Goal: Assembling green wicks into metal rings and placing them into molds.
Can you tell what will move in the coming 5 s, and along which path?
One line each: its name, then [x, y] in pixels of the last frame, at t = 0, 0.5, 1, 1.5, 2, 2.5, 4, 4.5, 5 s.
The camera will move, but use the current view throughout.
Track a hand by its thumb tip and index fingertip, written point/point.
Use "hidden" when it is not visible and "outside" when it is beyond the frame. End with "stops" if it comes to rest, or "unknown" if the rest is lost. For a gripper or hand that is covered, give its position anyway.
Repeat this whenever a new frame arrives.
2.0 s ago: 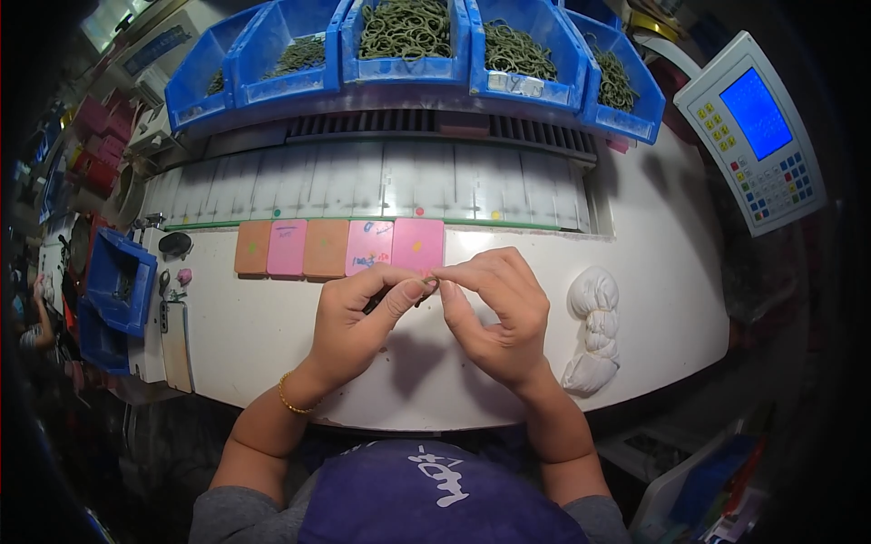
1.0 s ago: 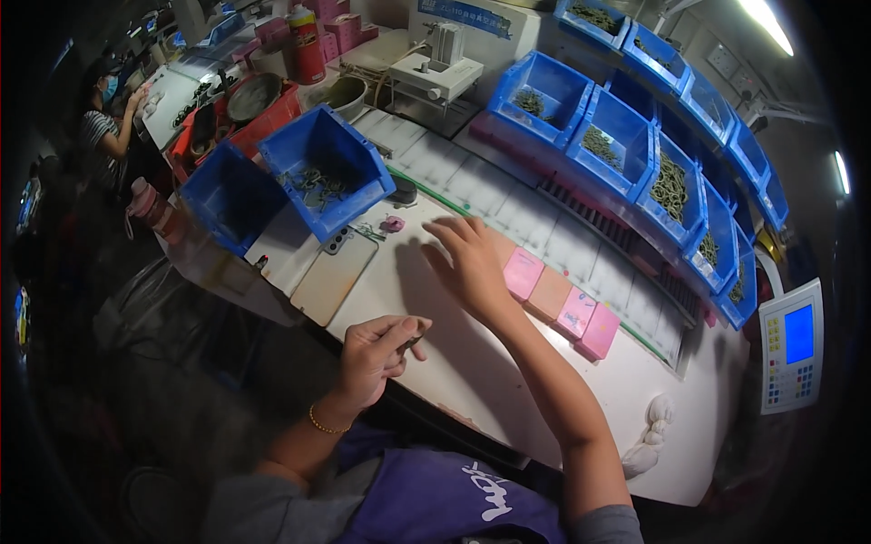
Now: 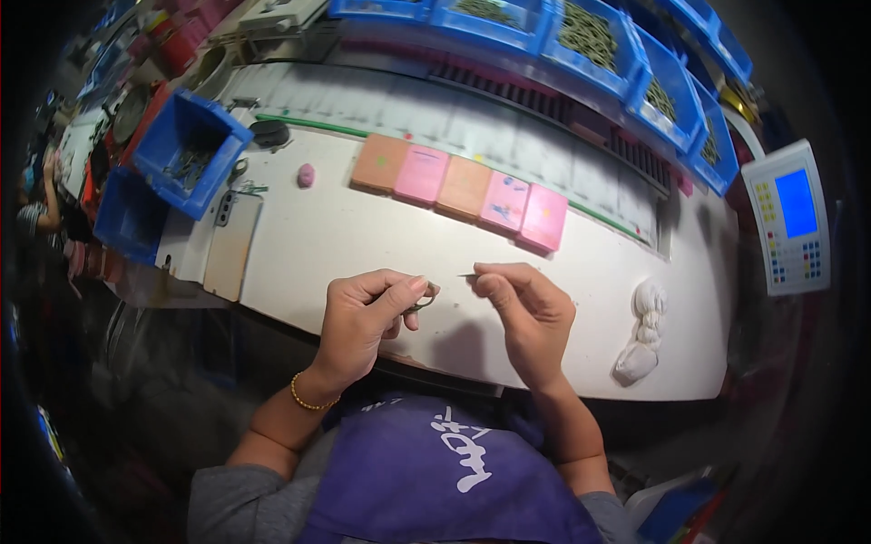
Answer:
small metal blade: [468, 276] [530, 321] [549, 338] [531, 344] [531, 341] [529, 344] [527, 343] [528, 337] [538, 336]
green ring with stem: [425, 295] [494, 327] [502, 335] [498, 340] [496, 339] [493, 339] hidden [494, 339] [500, 330]
left hand: [415, 277]/[428, 289] [490, 311]/[495, 324] [499, 321]/[499, 329] [503, 327]/[498, 335] stops
right hand: [480, 281]/[475, 267] [536, 334]/[534, 315] [545, 345]/[564, 318] [528, 350]/[557, 311] [528, 348]/[557, 314] [524, 353]/[556, 325] [521, 350]/[554, 330] [524, 345]/[554, 325] [532, 346]/[564, 325]

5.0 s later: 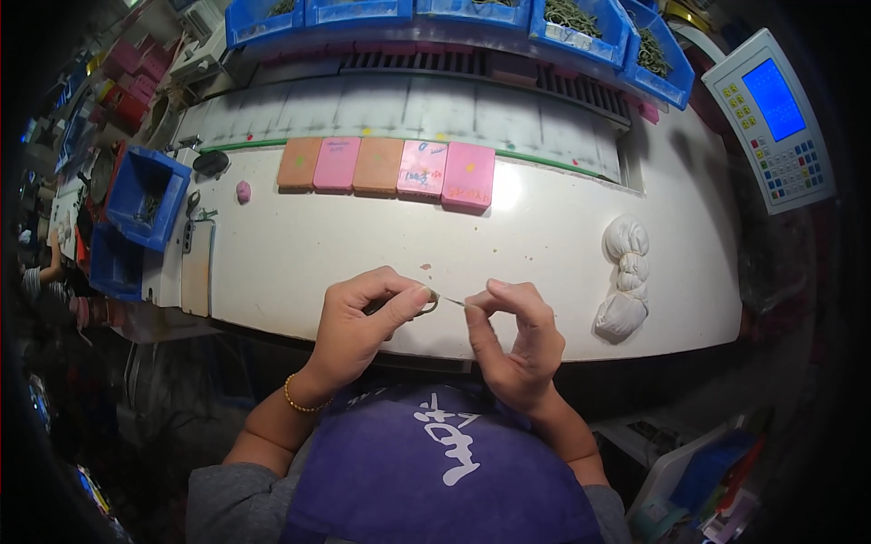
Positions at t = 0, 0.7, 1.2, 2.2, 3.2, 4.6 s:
small metal blade: [455, 301] [454, 295] [448, 295] [452, 282] [246, 189] [220, 192]
green ring with stem: [427, 301] [427, 287] [427, 292] [413, 285] [295, 301] [318, 255]
left hand: [420, 295]/[426, 303] [419, 308]/[421, 297] [416, 308]/[415, 298] [387, 277]/[402, 284] [283, 297]/[292, 301] [300, 254]/[310, 259]
right hand: [467, 314]/[484, 283] [468, 305]/[470, 277] [460, 310]/[472, 273] [465, 298]/[480, 264] [252, 181]/[240, 163] [332, 245]/[329, 252]

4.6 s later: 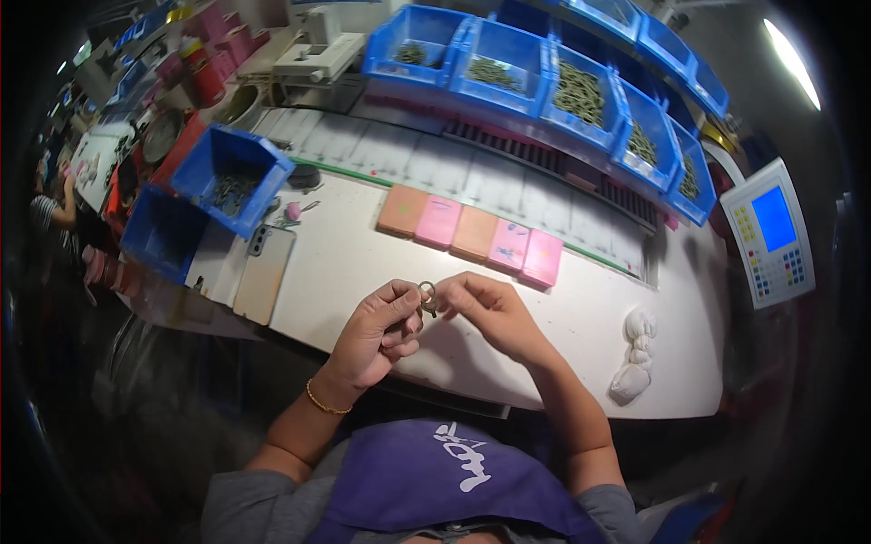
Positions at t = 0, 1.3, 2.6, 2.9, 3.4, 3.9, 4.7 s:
green ring with stem: [426, 296] [600, 228] hidden hidden hidden hidden hidden
green ring with stem: hidden hidden [604, 228] [610, 210] [613, 201] [614, 207] [615, 210]
left hand: [410, 291]/[418, 298] [509, 298]/[529, 305] [567, 240]/[579, 243] [602, 206]/[606, 217] stops
right hand: [445, 292]/[431, 296] [603, 234]/[604, 223] [601, 252]/[597, 250] [603, 236]/[596, 239] [607, 228]/[607, 237] [606, 232]/[606, 238] [607, 240]/[609, 243]

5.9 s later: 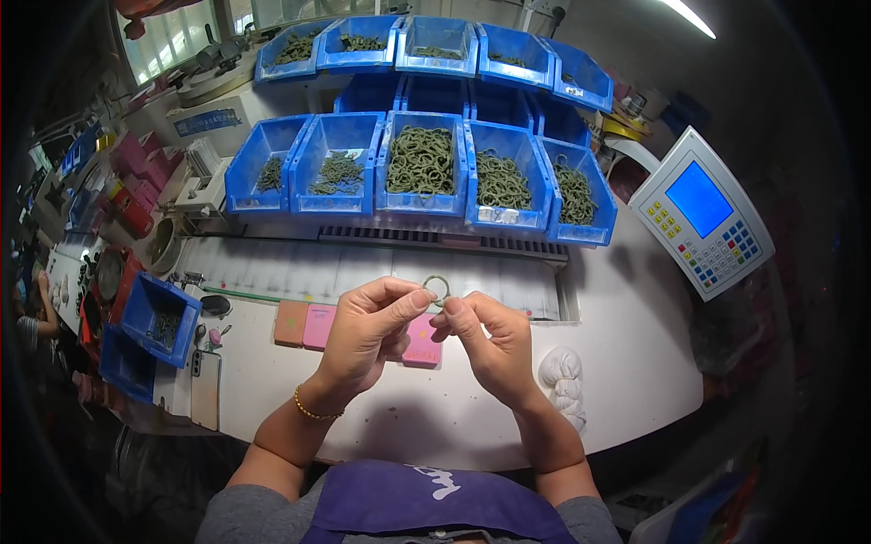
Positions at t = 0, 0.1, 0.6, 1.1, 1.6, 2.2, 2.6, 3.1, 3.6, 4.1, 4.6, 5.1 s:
green ring with stem: [435, 288] [435, 288] [429, 289] [430, 293] [432, 295] [440, 302] [440, 299] [439, 302] [438, 302] [437, 304] [432, 307] [439, 306]
left hand: [419, 294]/[424, 298] [418, 294]/[424, 298] [418, 301]/[419, 297] [419, 307]/[419, 295] [423, 307]/[421, 300] [428, 318]/[429, 305] [427, 317]/[434, 294] [428, 317]/[434, 296] [427, 317]/[431, 296] [423, 307]/[430, 295] [416, 300]/[422, 301] [427, 312]/[427, 305]
right hand: [450, 307]/[433, 320] [447, 307]/[432, 321] [438, 311]/[427, 311] [429, 314]/[424, 306] [441, 310]/[446, 285] [446, 309]/[451, 289] [446, 308]/[449, 289] [448, 308]/[451, 290] [447, 307]/[446, 291] [453, 311]/[449, 289] [459, 307]/[462, 300] [450, 310]/[456, 300]

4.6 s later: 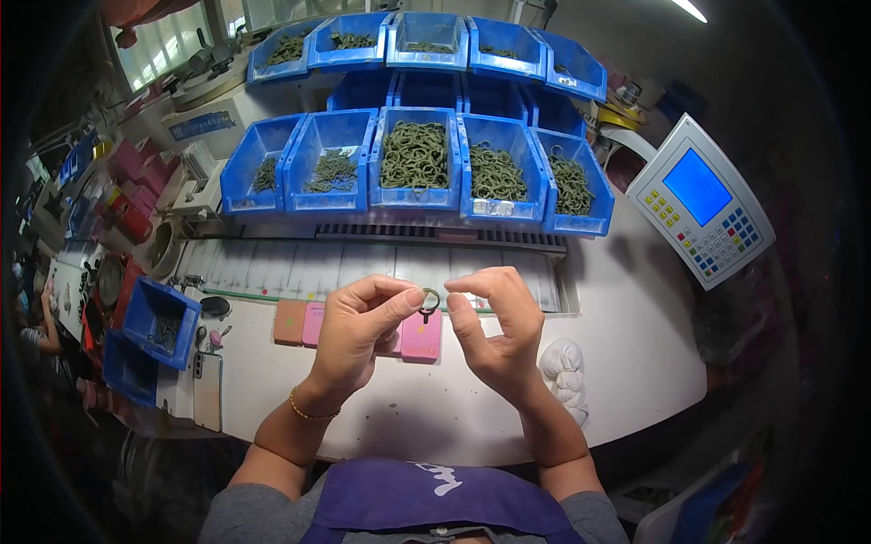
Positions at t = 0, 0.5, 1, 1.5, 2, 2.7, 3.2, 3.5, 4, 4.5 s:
green ring with stem: [427, 301] [434, 300] [435, 299] [437, 298] [435, 298] [436, 299] [429, 308] [429, 306] [438, 257] hidden
left hand: [411, 294]/[418, 295] [423, 306]/[422, 299] [423, 311]/[426, 299] [423, 311]/[426, 299] [422, 311]/[425, 300] [422, 310]/[424, 299] [416, 293]/[419, 303] [415, 294]/[417, 303] [377, 250]/[410, 262] [347, 241]/[410, 233]
right hand: [455, 300]/[457, 293] [446, 304]/[452, 293] [446, 302]/[451, 292] [448, 302]/[451, 291] [447, 303]/[452, 294] [450, 303]/[453, 297] [460, 301]/[458, 289] [452, 301]/[458, 295] [452, 256]/[454, 258] [400, 318]/[381, 295]

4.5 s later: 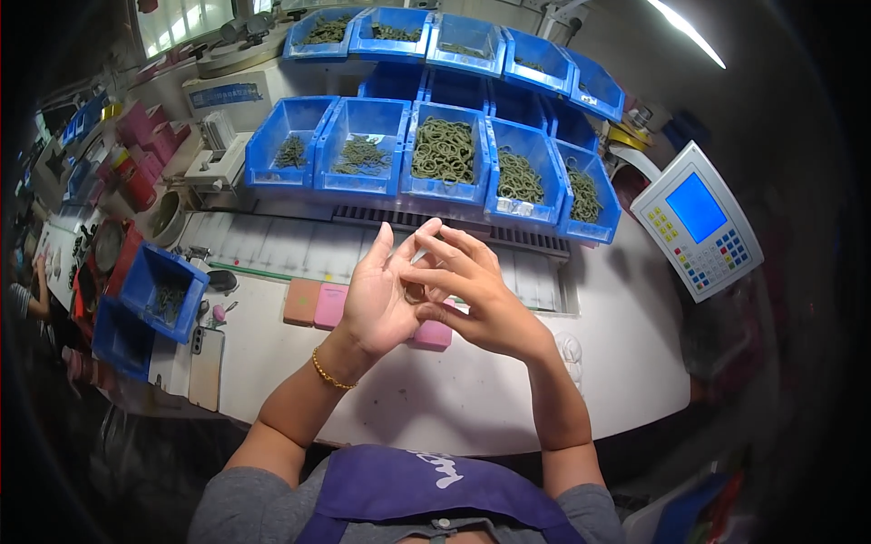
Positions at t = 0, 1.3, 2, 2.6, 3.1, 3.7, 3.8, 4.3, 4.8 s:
green ring with stem: [415, 290] [459, 271] [457, 263] [454, 265] [451, 270] [462, 278] stops
left hand: [381, 224]/[443, 223] [444, 272]/[450, 277] [445, 276]/[452, 278] [444, 279]/[448, 277] [447, 284]/[449, 269] [457, 299]/[459, 284] stops
right hand: [427, 303]/[412, 278] [479, 272]/[460, 284] [458, 297]/[452, 299] [453, 298]/[447, 300] [453, 296]/[455, 279] [473, 286]/[478, 269] stops

